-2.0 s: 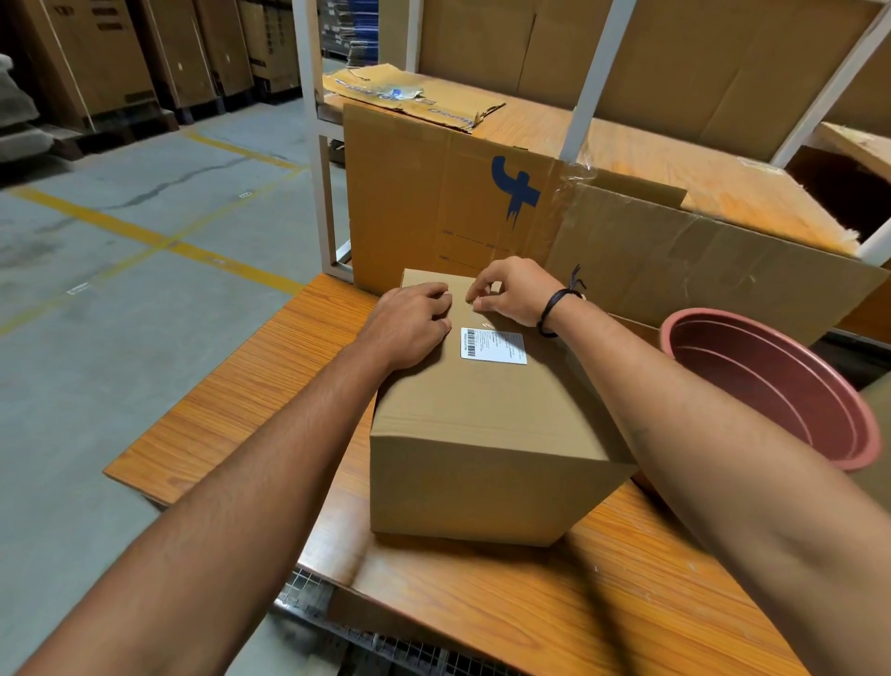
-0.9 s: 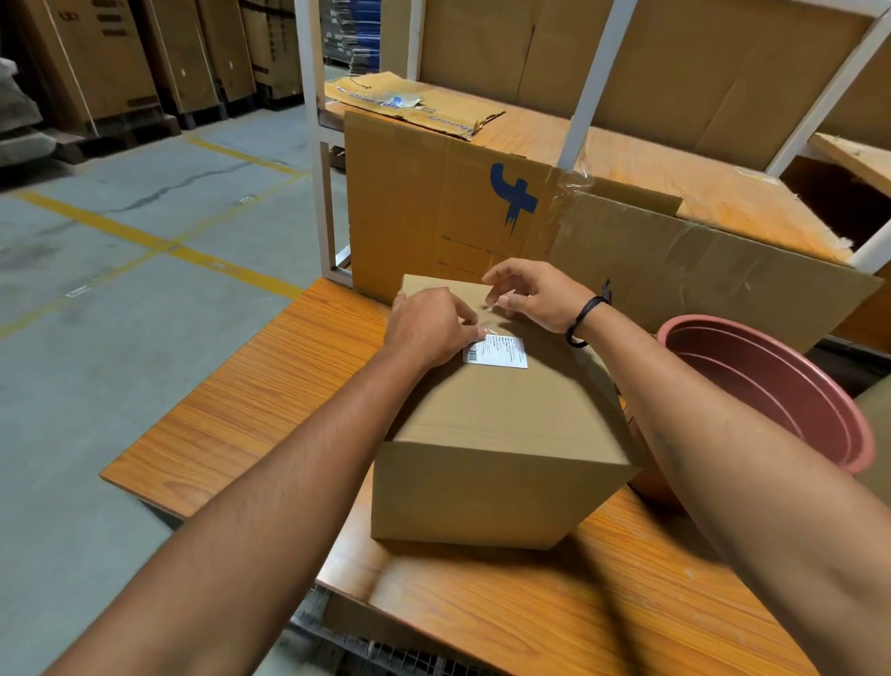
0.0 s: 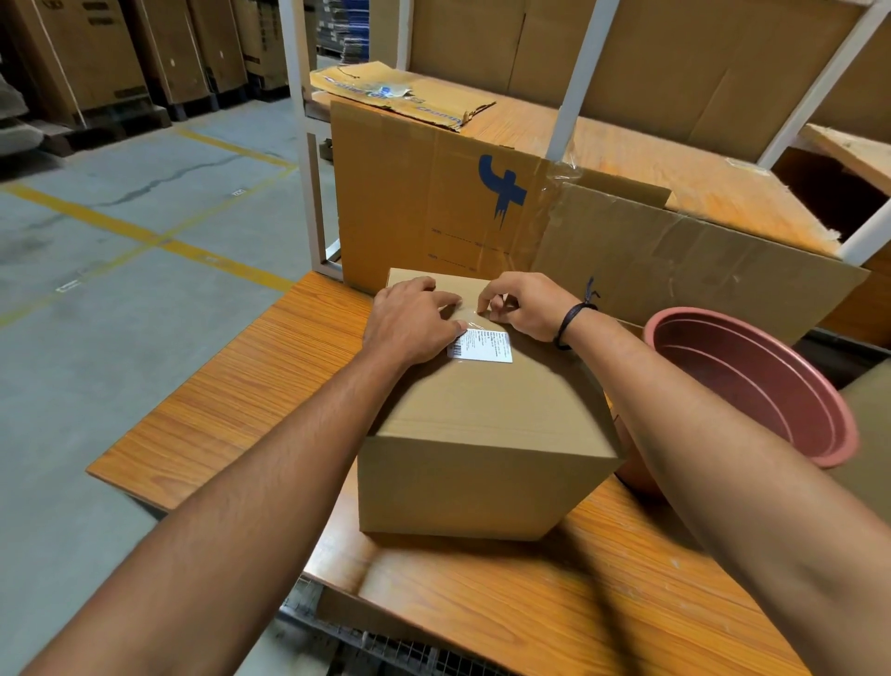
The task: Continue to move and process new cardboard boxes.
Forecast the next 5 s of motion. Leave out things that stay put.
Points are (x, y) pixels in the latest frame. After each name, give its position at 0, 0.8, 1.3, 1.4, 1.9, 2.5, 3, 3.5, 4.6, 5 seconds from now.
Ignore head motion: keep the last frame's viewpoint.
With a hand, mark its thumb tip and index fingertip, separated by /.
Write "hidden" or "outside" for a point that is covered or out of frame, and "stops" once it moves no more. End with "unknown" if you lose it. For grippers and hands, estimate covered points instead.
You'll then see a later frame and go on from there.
white barcode label: (480, 346) (480, 346) (479, 341) (480, 340) (480, 341) (483, 337) (482, 339) (481, 340) (500, 348) (524, 343)
left hand: (469, 320)/(456, 289) (454, 310)/(465, 298) (435, 313)/(455, 307) (441, 314)/(457, 310) (436, 320)/(454, 329) (438, 310)/(449, 320) (447, 344)/(471, 331) (449, 332)/(465, 321) (447, 335)/(476, 333) (448, 332)/(476, 334)
right hand: (490, 313)/(477, 308) (461, 321)/(458, 309) (471, 304)/(474, 312) (476, 306)/(480, 313) (455, 336)/(448, 309) (462, 330)/(460, 330) (479, 330)/(466, 326) (482, 340)/(474, 339) (501, 350)/(496, 351) (525, 352)/(519, 352)

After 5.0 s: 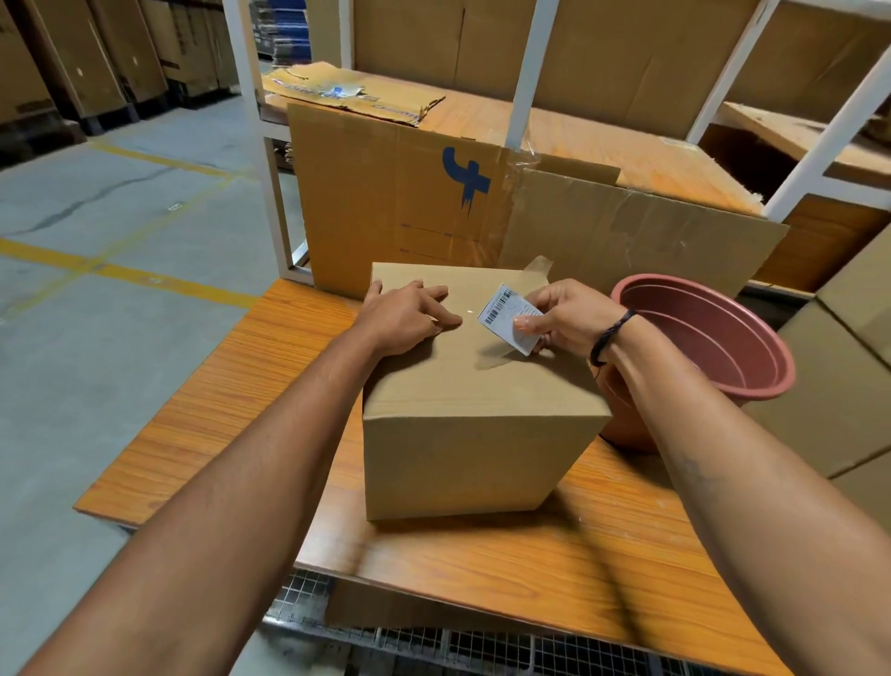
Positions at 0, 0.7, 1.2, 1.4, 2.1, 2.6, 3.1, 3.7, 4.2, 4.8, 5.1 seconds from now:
plain brown cardboard box: (471, 393) (479, 402) (462, 388) (463, 386) (459, 386) (472, 390) (471, 392) (446, 359) (457, 361) (452, 356) (464, 354)
white barcode label: (512, 319) (579, 305) (683, 311) (674, 335) hidden hidden hidden hidden hidden hidden hidden
scrap of clear tape: hidden hidden hidden hidden hidden hidden hidden hidden (547, 340) (526, 309) (520, 308)
left hand: (438, 318)/(465, 317) (557, 294)/(549, 301) (594, 323)/(566, 304) (596, 322)/(571, 304) (588, 322)/(569, 303) (451, 328)/(450, 298) (408, 324)/(421, 300) (484, 275)/(482, 231) (477, 310)/(498, 261) (458, 309)/(485, 262) (463, 309)/(492, 264)
right hand: (513, 327)/(508, 327) (578, 317)/(580, 307) (701, 317)/(697, 315) (694, 341)/(687, 336) (640, 327)/(642, 329) (528, 352)/(504, 329) (509, 328)/(511, 302) (535, 344)/(553, 342) (542, 336)/(541, 322) (522, 294)/(520, 298) (516, 298)/(513, 300)

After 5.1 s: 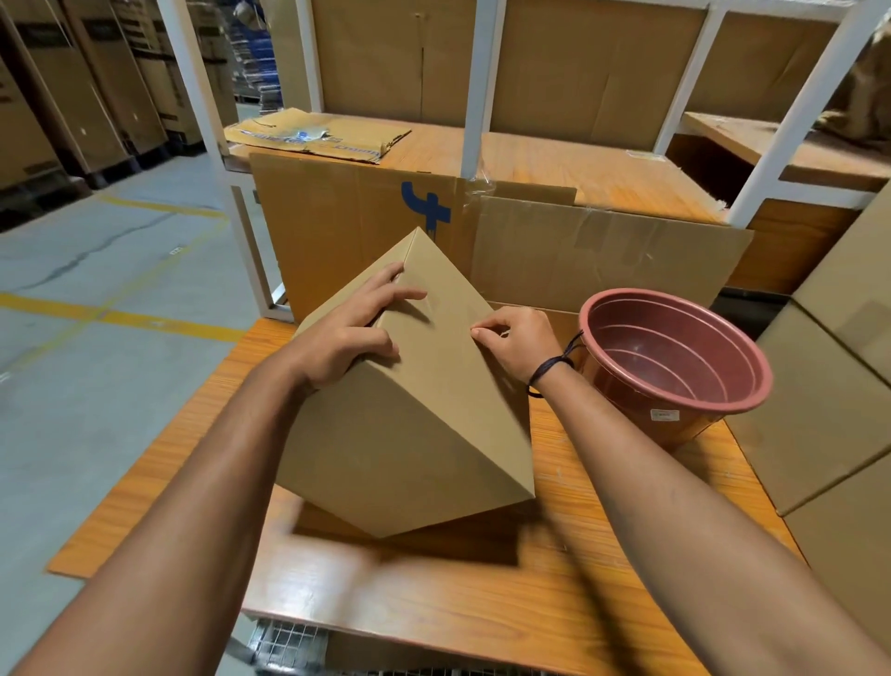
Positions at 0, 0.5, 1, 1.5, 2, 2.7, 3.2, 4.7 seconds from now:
plain brown cardboard box: (412, 392) (416, 391) (422, 391) (432, 392) (438, 397) (444, 404) stops
scrap of clear tape: (480, 336) (488, 329) (514, 295) (619, 314) (633, 341) (632, 326) (630, 335) hidden
left hand: (399, 350)/(434, 300) (403, 349)/(436, 300) (412, 354)/(444, 303) (436, 353)/(461, 305) (477, 363)/(499, 309) (505, 368)/(515, 314) (511, 371)/(519, 318) (550, 395)/(539, 310)
right hand: (474, 326)/(474, 328) (491, 323)/(490, 336) (533, 296)/(524, 308) (634, 310)/(621, 320) (628, 338)/(639, 341) (633, 324)/(624, 328) (628, 328)/(629, 326) (561, 288)/(549, 283)

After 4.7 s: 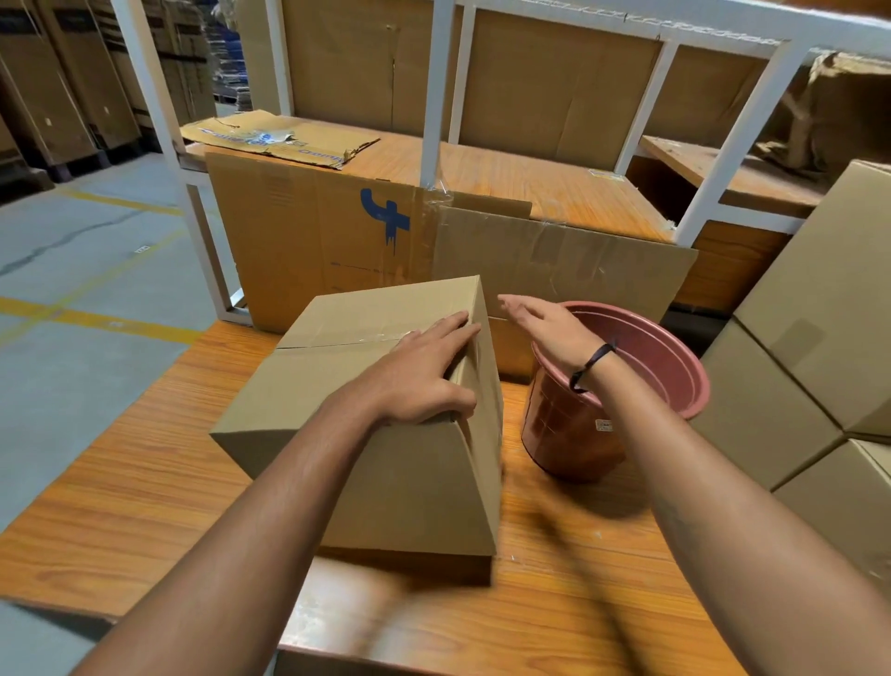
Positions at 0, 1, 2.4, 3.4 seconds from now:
plain brown cardboard box: (383, 415) (400, 454) outside outside
left hand: (485, 404)/(481, 319) (373, 395)/(370, 343) unknown
right hand: (505, 298)/(497, 294) (488, 392)/(511, 362) unknown

